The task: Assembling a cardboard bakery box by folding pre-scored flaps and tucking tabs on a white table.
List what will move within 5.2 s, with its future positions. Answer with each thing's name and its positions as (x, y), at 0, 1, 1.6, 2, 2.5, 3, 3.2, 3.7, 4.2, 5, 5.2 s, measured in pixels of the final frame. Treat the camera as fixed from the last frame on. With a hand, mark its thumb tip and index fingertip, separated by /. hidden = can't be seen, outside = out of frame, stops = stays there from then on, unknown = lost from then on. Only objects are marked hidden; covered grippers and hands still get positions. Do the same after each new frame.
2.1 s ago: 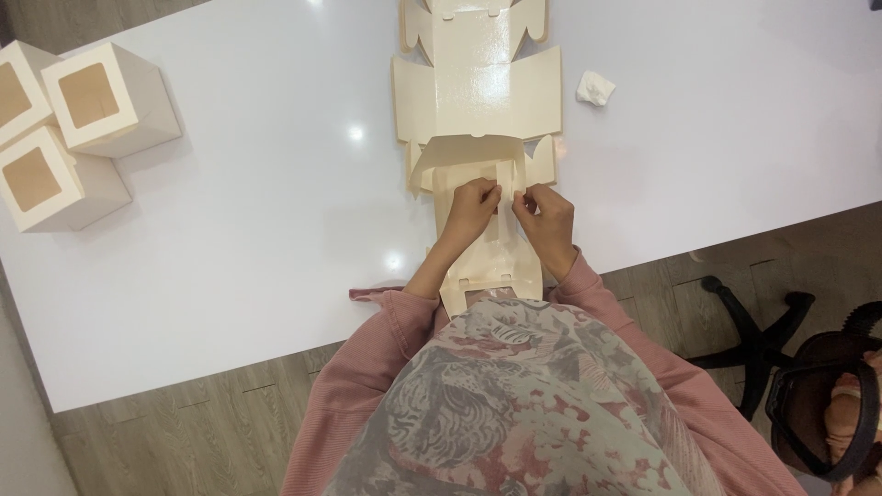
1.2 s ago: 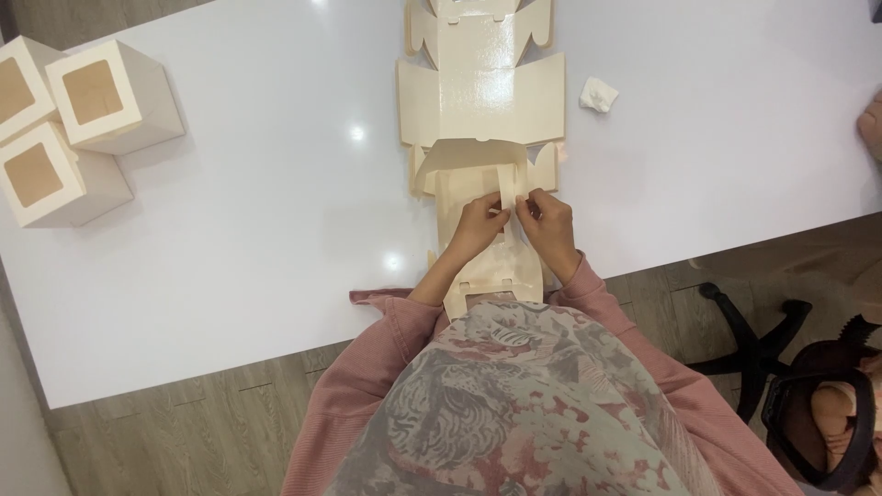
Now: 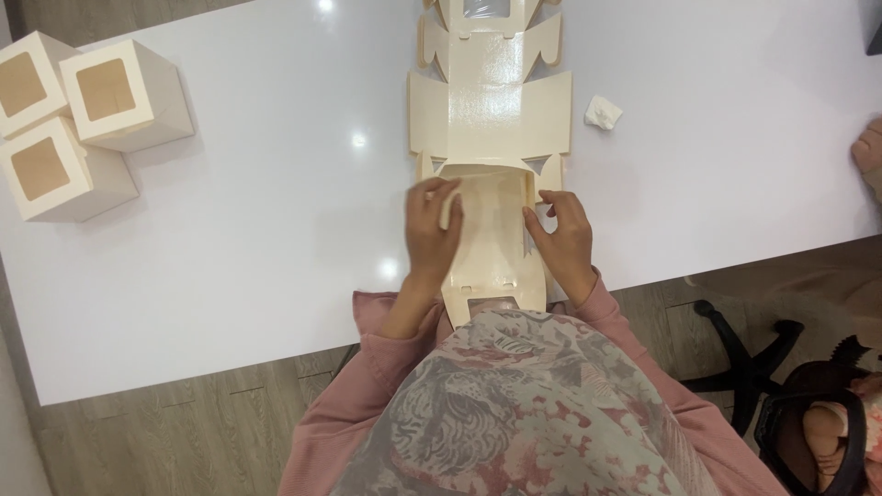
left hand: (459, 197)/(460, 176) (439, 200)/(429, 187) (445, 196)/(433, 184) (445, 204)/(443, 201) (443, 202)/(444, 197) (450, 195)/(449, 192) (450, 194)/(450, 192) (464, 193)/(454, 197) (472, 215)/(449, 180) (461, 215)/(466, 184) (443, 209)/(446, 177)
right hand: (528, 209)/(538, 197) (480, 218)/(476, 223) (481, 216)/(478, 219) (473, 216)/(474, 217) (475, 214)/(475, 217) (468, 214)/(463, 209) (467, 213)/(463, 206) (463, 218)/(465, 219) (466, 212)/(465, 220) (463, 199)/(457, 204) (501, 199)/(507, 181)

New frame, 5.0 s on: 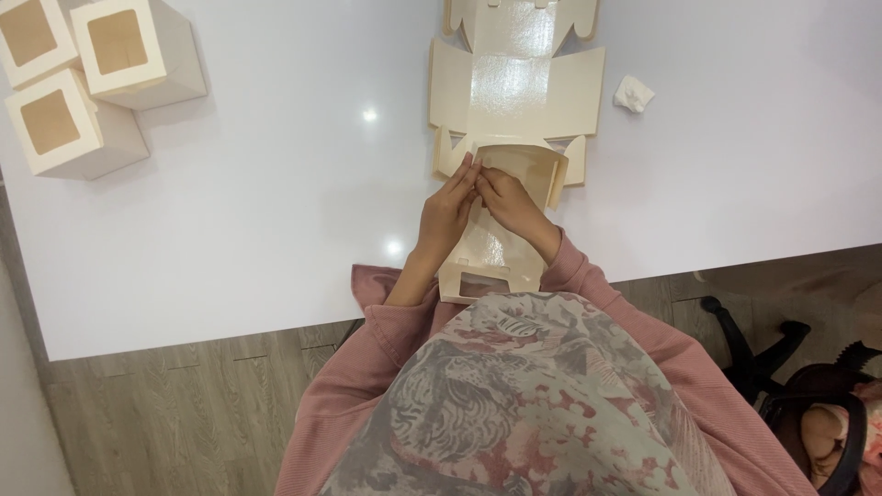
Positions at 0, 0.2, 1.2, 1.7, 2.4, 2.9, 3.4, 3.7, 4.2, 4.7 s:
cream cardboard window box: (503, 220) (493, 220) (501, 232) (498, 231) (500, 234) (497, 234) (509, 233) (518, 230) (548, 248) (555, 266)
left hand: (474, 191)/(482, 159) (456, 185)/(461, 150) (470, 177)/(484, 160) (479, 178)/(481, 165) (468, 179)/(478, 174) (465, 192)/(478, 183) (473, 205)/(488, 192) (489, 210)/(501, 189) (533, 175)/(546, 182) (564, 184)/(569, 196)
right hand: (478, 175)/(471, 180) (518, 176)/(526, 158) (551, 181)/(543, 167) (540, 174)/(536, 171) (546, 175)/(528, 174) (531, 199)/(535, 181) (559, 215)/(540, 183) (573, 214)/(552, 184) (600, 224)/(599, 201) (619, 230)/(611, 212)

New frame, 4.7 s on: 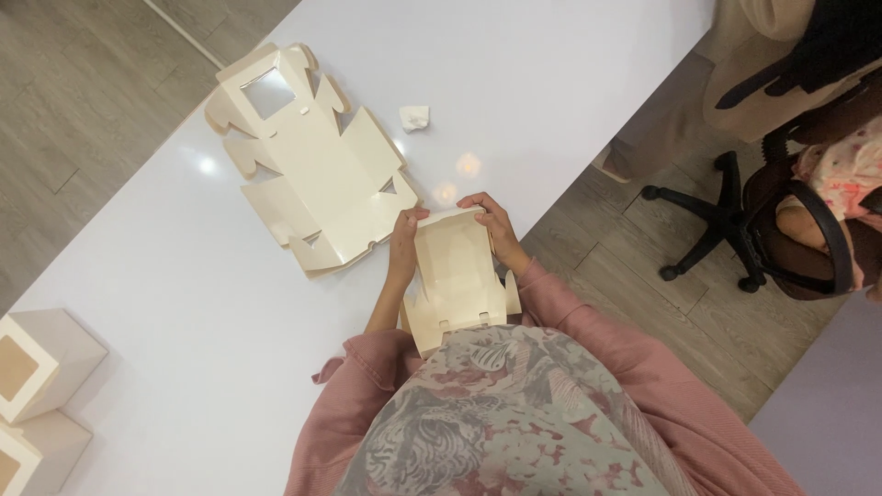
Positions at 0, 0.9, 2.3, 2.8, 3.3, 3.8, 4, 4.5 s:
cream cardboard window box: (458, 273) (466, 281) (467, 268) (469, 266) (473, 272) (471, 272) (475, 250) (481, 251)
left hand: (408, 214)/(426, 217) (440, 228)/(437, 216) (432, 210)/(438, 206) (443, 203)/(446, 203) (447, 201)/(453, 205) (437, 192)/(447, 202) (432, 175)/(439, 182) (461, 250)/(445, 212)
right hand: (477, 213)/(465, 203) (496, 211)/(486, 208) (489, 197)/(478, 195) (497, 194)/(487, 190) (499, 197)/(488, 198) (497, 195)/(487, 196) (497, 169)/(496, 158) (512, 212)/(516, 198)

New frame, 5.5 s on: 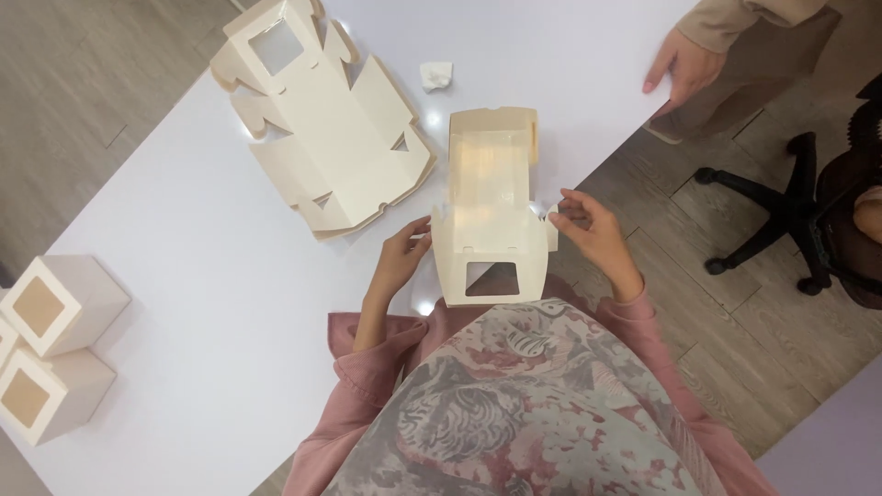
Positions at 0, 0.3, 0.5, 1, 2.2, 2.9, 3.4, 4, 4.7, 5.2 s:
cream cardboard window box: (492, 207) (499, 202) (500, 195) (492, 206) (493, 172) (487, 168) (494, 174) (498, 169) (506, 171) (516, 178)
left hand: (431, 233)/(431, 216) (439, 217)/(446, 202) (430, 210)/(437, 188) (465, 244)/(450, 184) (466, 227)/(449, 194) (457, 218)/(450, 204) (460, 223)/(457, 207) (474, 219)/(464, 194) (481, 230)/(464, 181) (485, 238)/(479, 194)
right hand: (553, 211)/(562, 191) (539, 213)/(544, 192) (555, 196)/(552, 184) (536, 249)/(545, 192) (519, 232)/(540, 197) (523, 223)/(536, 203) (515, 229)/(547, 191) (515, 223)/(539, 190) (515, 243)/(557, 182) (536, 245)/(573, 184)

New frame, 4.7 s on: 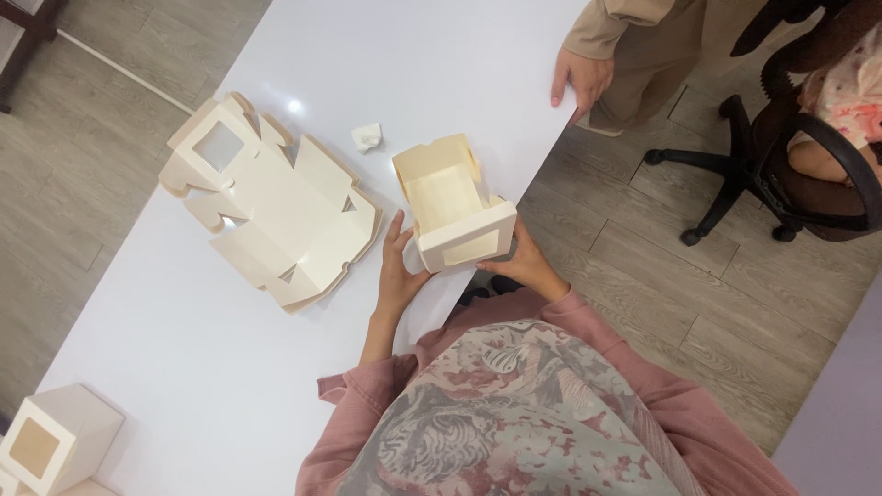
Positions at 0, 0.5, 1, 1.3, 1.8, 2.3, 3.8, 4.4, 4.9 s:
cream cardboard window box: (451, 207) (459, 211) (461, 204) (459, 210) (477, 178) (485, 187) (477, 179) (466, 172) (456, 172)
left hand: (443, 266)/(413, 226) (450, 272)/(429, 234) (435, 260)/(422, 228) (435, 254)/(428, 252) (483, 233)/(473, 232) (441, 198)/(434, 162) (443, 193)/(448, 184) (454, 201)/(456, 197) (447, 220)/(449, 215)
right hand: (478, 270)/(500, 205) (494, 267)/(511, 204) (504, 259)/(527, 201) (509, 251)/(531, 187) (493, 245)/(481, 223) (509, 200)/(524, 198) (492, 195)/(496, 181) (473, 204)/(471, 194) (478, 209)/(477, 203)

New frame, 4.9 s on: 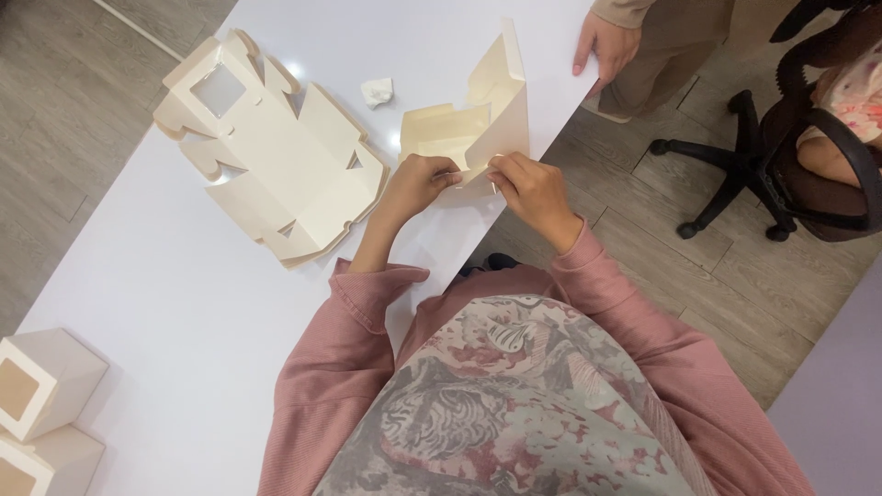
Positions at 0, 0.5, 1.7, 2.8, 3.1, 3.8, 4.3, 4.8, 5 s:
cream cardboard window box: (471, 132) (472, 128) (478, 121) (474, 121) (470, 115) (464, 107) (463, 118) (458, 161) (454, 178)
left hand: (458, 183)/(460, 178) (468, 175)/(469, 175) (464, 195)/(480, 186) (452, 189)/(452, 182) (455, 181)/(455, 174) (459, 172)/(463, 166) (462, 172)/(464, 172) (423, 197)/(427, 194) (412, 199)/(420, 190)
right hand: (491, 172)/(491, 165) (485, 175)/(486, 177) (487, 177)/(493, 181) (470, 181)/(466, 183) (470, 177)/(460, 171) (494, 176)/(473, 159) (504, 168)/(518, 152) (525, 155)/(506, 149) (515, 160)/(494, 158)

